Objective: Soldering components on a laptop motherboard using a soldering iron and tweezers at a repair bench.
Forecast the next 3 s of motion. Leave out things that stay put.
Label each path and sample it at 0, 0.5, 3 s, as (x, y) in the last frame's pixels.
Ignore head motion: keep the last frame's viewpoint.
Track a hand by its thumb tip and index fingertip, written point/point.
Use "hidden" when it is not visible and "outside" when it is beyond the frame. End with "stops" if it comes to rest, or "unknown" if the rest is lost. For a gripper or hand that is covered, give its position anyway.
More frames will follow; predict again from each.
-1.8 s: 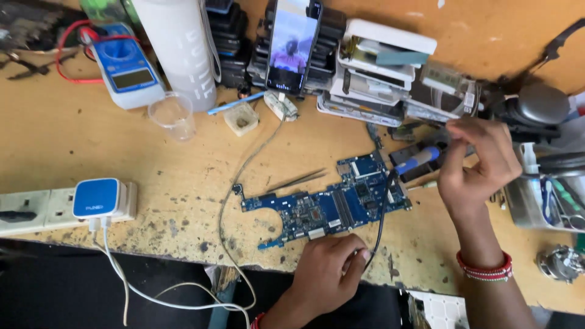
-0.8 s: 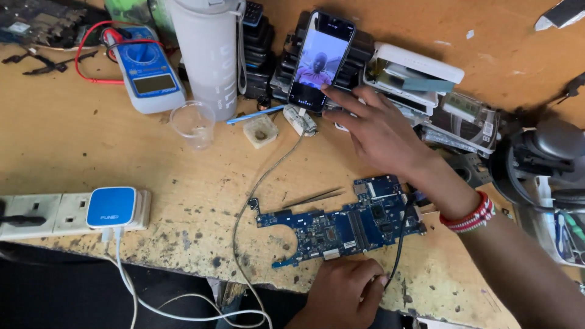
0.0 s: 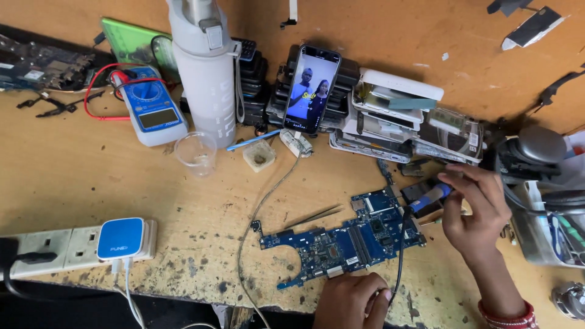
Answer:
right hand: (462, 190)/(441, 177) (434, 210)/(419, 192) unknown

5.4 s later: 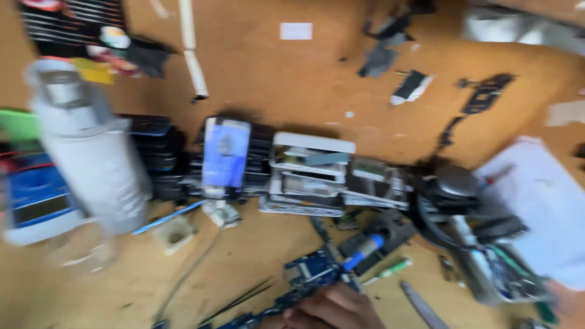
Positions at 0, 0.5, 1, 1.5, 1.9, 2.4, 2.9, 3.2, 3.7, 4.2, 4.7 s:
thin solder wire: hidden hidden (310, 325) outside outside outside outside (304, 328) outside outside outside

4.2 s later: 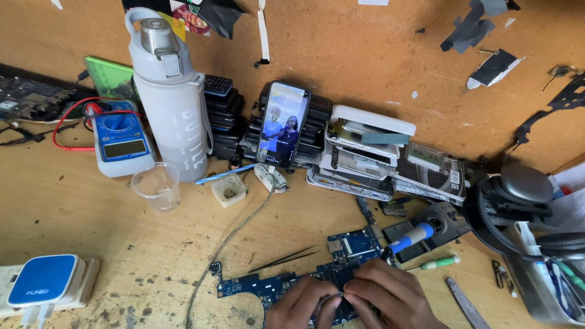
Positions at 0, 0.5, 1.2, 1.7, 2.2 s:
left hand: (336, 290)/(337, 294) (324, 285)/(328, 289) (327, 288)/(329, 285) (329, 291)/(334, 298) (332, 288)/(332, 296)
right hand: (345, 298)/(341, 287) (350, 284)/(350, 282) (356, 287)/(354, 283) (374, 264)/(372, 263) (355, 258)/(354, 240)

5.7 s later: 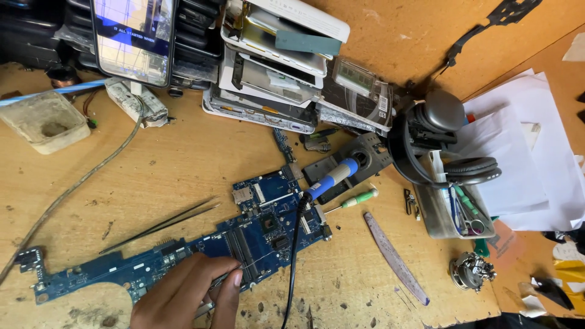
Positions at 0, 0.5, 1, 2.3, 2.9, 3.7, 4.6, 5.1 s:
blue soldering iron: (339, 174) (339, 174) (339, 174) (339, 174) (336, 193) (430, 177) (362, 178) (357, 178)
thin solder wire: (256, 260) (253, 300) (253, 299) (254, 289) (256, 290) (246, 285) (240, 300) (240, 300)
left hand: (240, 270)/(246, 264) (245, 285)/(248, 271) (246, 283)/(250, 280) (252, 277)/(253, 268) (248, 278)/(250, 274) (241, 272)/(232, 277) (233, 280)/(223, 278) (253, 287)/(241, 282)

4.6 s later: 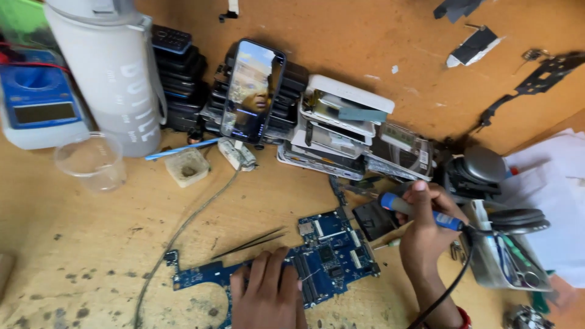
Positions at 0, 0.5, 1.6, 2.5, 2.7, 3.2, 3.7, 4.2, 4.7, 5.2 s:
blue soldering iron: (404, 207) (403, 204) (396, 205) (393, 207) (392, 208) (390, 209) (384, 208) stops
left hand: (300, 282)/(293, 279) (317, 286)/(306, 285) (314, 286)/(304, 285) (315, 301)/(307, 277) (313, 302)/(307, 276) (308, 305)/(309, 278) (313, 305)/(309, 275) (314, 299)/(307, 277) (310, 306)/(308, 274) (309, 301)/(308, 278)
right hand: (422, 183)/(410, 204) (416, 183)/(403, 206) (400, 181)/(391, 206) (400, 182)/(394, 209) (399, 184)/(394, 209) (401, 185)/(398, 212) (375, 186)/(380, 202) (372, 195)/(380, 205) stops

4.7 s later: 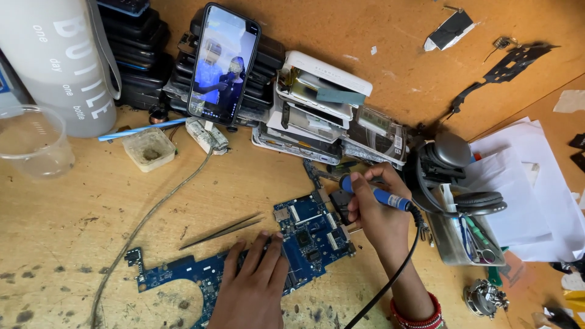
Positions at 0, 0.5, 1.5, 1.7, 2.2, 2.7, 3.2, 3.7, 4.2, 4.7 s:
blue soldering iron: (363, 188) (363, 189) (368, 190) (365, 191) (363, 191) (363, 190) (375, 190) (368, 193) stops
right hand: (354, 174)/(361, 186) (354, 174)/(361, 187) (363, 174)/(368, 191) (358, 174)/(363, 191) (355, 175)/(362, 188) (357, 174)/(362, 188) (372, 172)/(375, 188) (362, 175)/(365, 191) stops

